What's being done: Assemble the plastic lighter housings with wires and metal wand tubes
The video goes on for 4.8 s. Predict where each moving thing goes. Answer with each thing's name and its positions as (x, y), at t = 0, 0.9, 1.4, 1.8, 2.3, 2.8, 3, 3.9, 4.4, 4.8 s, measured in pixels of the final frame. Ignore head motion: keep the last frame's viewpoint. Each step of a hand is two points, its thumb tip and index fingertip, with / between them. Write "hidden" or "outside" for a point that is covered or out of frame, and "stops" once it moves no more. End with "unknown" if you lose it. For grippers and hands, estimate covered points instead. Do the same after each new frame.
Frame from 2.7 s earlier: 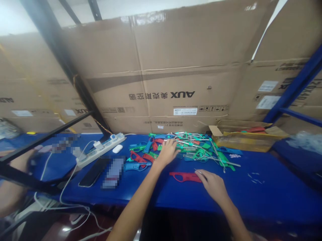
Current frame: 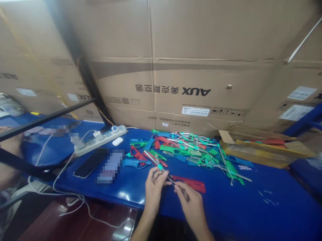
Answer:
metal wand tube with green collar and wires: (160, 168) (159, 172) (158, 172) (158, 171) (160, 172) (160, 171) (160, 171) (163, 174) (164, 179) (170, 173)
left hand: (168, 172)/(162, 170) (168, 171)/(166, 173) (168, 171)/(164, 173) (167, 171)/(163, 174) (171, 174)/(169, 174) (175, 178)/(169, 173) (176, 179)/(170, 175) (178, 184)/(174, 179) (177, 187)/(177, 182) (126, 166)/(123, 160)
right hand: (177, 188)/(173, 186) (175, 187)/(174, 180) (177, 185)/(173, 183) (177, 186)/(174, 186) (176, 186)/(176, 185) (176, 185)/(175, 186) (177, 184)/(176, 188) (178, 188)/(181, 202) (177, 189)/(176, 201) (182, 184)/(177, 190)

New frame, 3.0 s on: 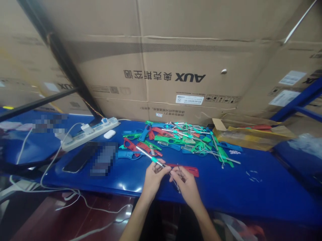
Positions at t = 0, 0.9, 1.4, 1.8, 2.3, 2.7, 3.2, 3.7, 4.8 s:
metal wand tube with green collar and wires: (154, 160) (158, 163) (159, 167) (165, 161) (163, 162) (162, 163) (162, 167) (166, 169) (163, 169)
left hand: (170, 167)/(164, 163) (173, 171)/(168, 167) (172, 174)/(171, 170) (119, 158)/(116, 152) (116, 167)/(114, 160) (156, 164)/(159, 159) (160, 163)/(159, 163) (164, 166)/(161, 167) (169, 170)/(164, 168)
right hand: (172, 171)/(171, 175) (173, 174)/(176, 187) (172, 175)/(171, 187) (177, 171)/(172, 177) (176, 171)/(171, 175) (175, 172)/(170, 175) (174, 176)/(173, 175) (175, 175)/(174, 173) (172, 171)/(170, 185)

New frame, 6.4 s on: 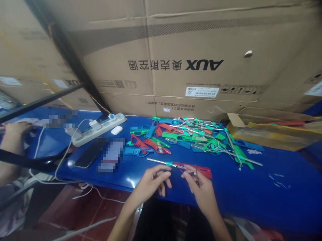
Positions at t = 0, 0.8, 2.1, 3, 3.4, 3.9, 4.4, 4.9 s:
left hand: (171, 171)/(172, 169) (173, 166)/(177, 165) (175, 168)/(181, 166) (175, 167)/(176, 166) (174, 167)/(173, 167) (173, 167)/(173, 166) (175, 168)/(174, 168) (174, 168)/(176, 169)
right hand: (185, 172)/(183, 167) (191, 168)/(192, 167) (195, 174)/(190, 166) (194, 179)/(185, 173) (195, 179)/(187, 173) (193, 179)/(187, 174) (193, 180)/(188, 175) (193, 175)/(190, 173)

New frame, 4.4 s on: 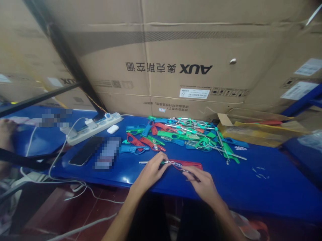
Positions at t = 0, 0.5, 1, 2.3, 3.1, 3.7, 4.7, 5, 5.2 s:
left hand: (170, 164)/(169, 163) (169, 163)/(170, 165) (169, 161)/(172, 161) (172, 163)/(178, 161) (171, 163)/(173, 165) (173, 164)/(172, 164) (170, 164)/(178, 161) stops
right hand: (186, 173)/(181, 169) (186, 170)/(183, 168) (188, 168)/(183, 166) (190, 167)/(186, 166) (193, 174)/(185, 165) (191, 172)/(187, 165) (185, 168)/(182, 161) stops

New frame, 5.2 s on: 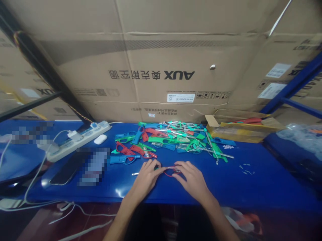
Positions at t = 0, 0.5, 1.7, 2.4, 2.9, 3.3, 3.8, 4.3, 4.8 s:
right hand: (175, 173)/(173, 169) (176, 166)/(174, 169) (172, 169)/(171, 164) (168, 167)/(167, 168) (168, 166)/(164, 168) (166, 168)/(162, 168) (167, 165)/(161, 168) (167, 169)/(162, 169) (166, 169)/(163, 169)

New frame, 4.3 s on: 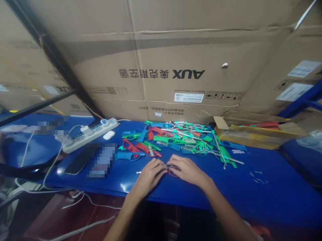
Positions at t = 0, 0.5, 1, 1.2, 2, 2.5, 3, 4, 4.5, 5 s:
right hand: (171, 169)/(166, 168) (170, 168)/(167, 168) (170, 169)/(167, 168) (171, 166)/(169, 164) (184, 175)/(182, 174) (185, 174)/(181, 174) (186, 173)/(183, 173) (181, 167)/(182, 170) (175, 162)/(177, 159) (180, 171)/(179, 172)

